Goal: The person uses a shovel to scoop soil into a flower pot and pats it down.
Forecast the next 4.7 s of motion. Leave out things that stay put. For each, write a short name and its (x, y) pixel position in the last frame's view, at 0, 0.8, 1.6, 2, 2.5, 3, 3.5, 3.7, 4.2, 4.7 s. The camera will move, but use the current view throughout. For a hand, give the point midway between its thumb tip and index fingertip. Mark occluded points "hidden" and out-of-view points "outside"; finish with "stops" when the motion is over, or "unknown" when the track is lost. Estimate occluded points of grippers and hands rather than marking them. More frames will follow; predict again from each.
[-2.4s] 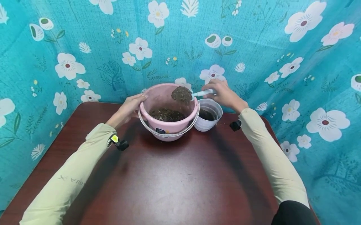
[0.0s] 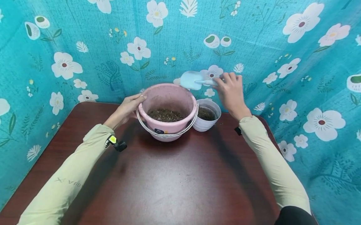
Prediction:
small light blue shovel: (201, 82) (176, 109) (165, 114) (168, 116) (168, 116) (166, 113) (166, 110) (168, 106) (173, 101) (182, 96)
right hand: (215, 81) (181, 101) (173, 111) (177, 114) (177, 113) (175, 110) (176, 107) (178, 103) (186, 99) (196, 96)

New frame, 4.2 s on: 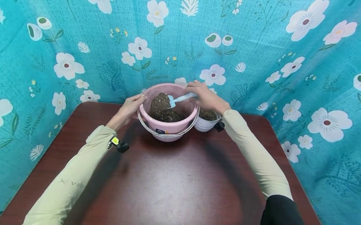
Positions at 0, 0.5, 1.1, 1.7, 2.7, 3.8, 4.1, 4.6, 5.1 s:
small light blue shovel: (174, 101) (183, 96) (200, 92) (211, 93) (223, 104) (220, 99) (224, 98) (224, 97) (216, 88)
right hand: (188, 99) (197, 96) (215, 93) (226, 94) (237, 102) (237, 95) (240, 93) (238, 93) (230, 89)

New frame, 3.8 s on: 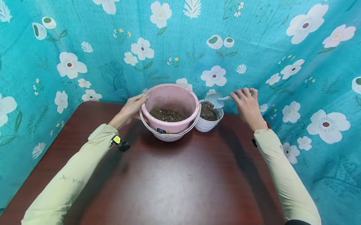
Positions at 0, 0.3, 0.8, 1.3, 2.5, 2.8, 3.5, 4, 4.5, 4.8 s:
small light blue shovel: (221, 99) (224, 99) (225, 97) (217, 89) (182, 112) (178, 117) (170, 115) (168, 111) (169, 103) (172, 102)
right hand: (238, 96) (241, 94) (238, 94) (231, 90) (185, 104) (184, 114) (176, 111) (176, 106) (179, 100) (182, 98)

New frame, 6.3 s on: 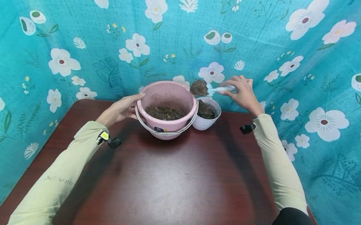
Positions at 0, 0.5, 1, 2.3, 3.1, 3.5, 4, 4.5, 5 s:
small light blue shovel: (212, 90) (219, 96) (222, 98) (175, 98) (169, 108) (163, 110) (164, 113) (163, 111) (167, 102)
right hand: (223, 90) (232, 96) (234, 94) (187, 91) (176, 103) (174, 106) (172, 112) (172, 106) (180, 99)

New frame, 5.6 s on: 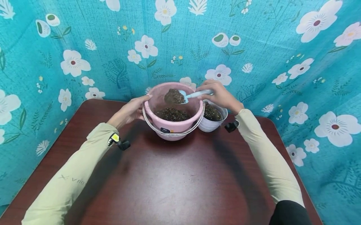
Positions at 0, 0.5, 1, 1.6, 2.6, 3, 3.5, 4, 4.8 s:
small light blue shovel: (186, 97) (202, 95) (224, 94) (226, 102) (230, 106) (228, 103) (224, 106) (223, 109) (226, 106)
right hand: (200, 95) (217, 95) (239, 95) (244, 98) (242, 107) (238, 104) (233, 109) (236, 108) (240, 100)

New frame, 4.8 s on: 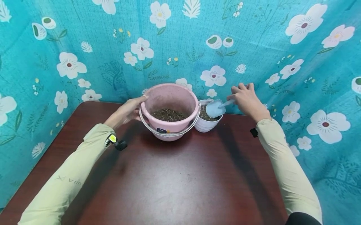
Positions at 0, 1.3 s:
small light blue shovel: (221, 106) (176, 109)
right hand: (234, 100) (198, 95)

